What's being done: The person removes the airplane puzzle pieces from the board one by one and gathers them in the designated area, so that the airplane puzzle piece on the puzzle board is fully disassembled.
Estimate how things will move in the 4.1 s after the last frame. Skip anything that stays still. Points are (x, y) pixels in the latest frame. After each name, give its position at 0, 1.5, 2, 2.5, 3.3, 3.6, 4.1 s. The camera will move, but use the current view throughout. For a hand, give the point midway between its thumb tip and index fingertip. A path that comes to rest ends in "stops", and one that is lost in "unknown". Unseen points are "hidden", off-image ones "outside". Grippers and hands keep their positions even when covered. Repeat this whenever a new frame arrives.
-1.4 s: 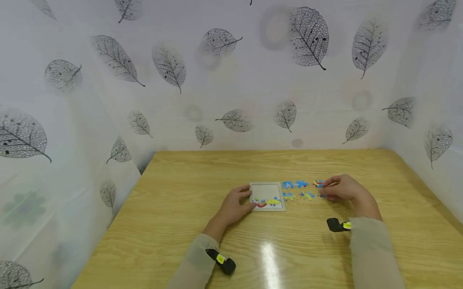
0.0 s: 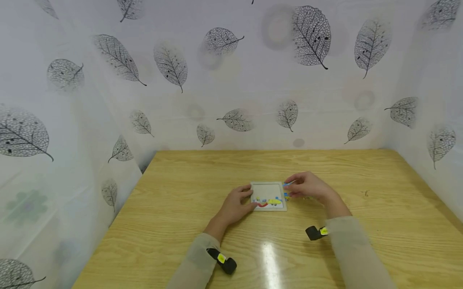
white corner puzzle piece with red patch: (258, 204) (257, 202) (261, 202) (268, 201) (290, 198) (293, 203) (292, 206)
right hand: (285, 187) (259, 198) (263, 197) (270, 196) (292, 197) (296, 201) (294, 207)

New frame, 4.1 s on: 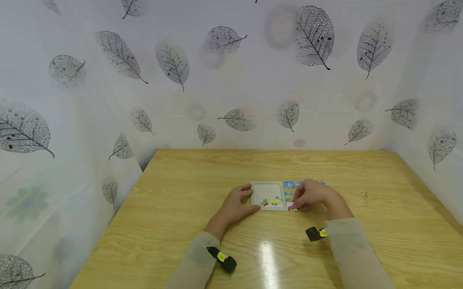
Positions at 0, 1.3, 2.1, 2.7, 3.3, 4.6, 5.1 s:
white, red and yellow edge puzzle piece: (268, 203) (268, 203) (268, 201) (271, 202) (282, 201) (311, 203) (309, 205)
right hand: (294, 207) (273, 201) (272, 201) (275, 201) (287, 199) (313, 202) (312, 206)

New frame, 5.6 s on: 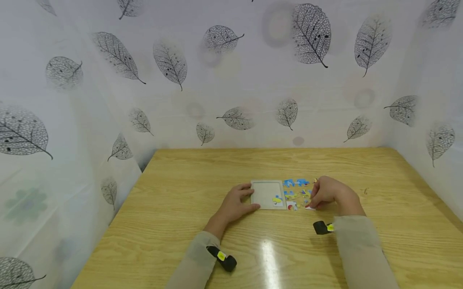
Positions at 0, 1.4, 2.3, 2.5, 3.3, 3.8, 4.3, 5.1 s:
white, yellow and blue corner puzzle piece: (278, 201) (278, 201) (277, 201) (278, 199) (286, 196) (292, 193) (303, 193) (317, 198)
right hand: (313, 205) (282, 197) (277, 201) (278, 199) (286, 194) (295, 192) (304, 192) (319, 196)

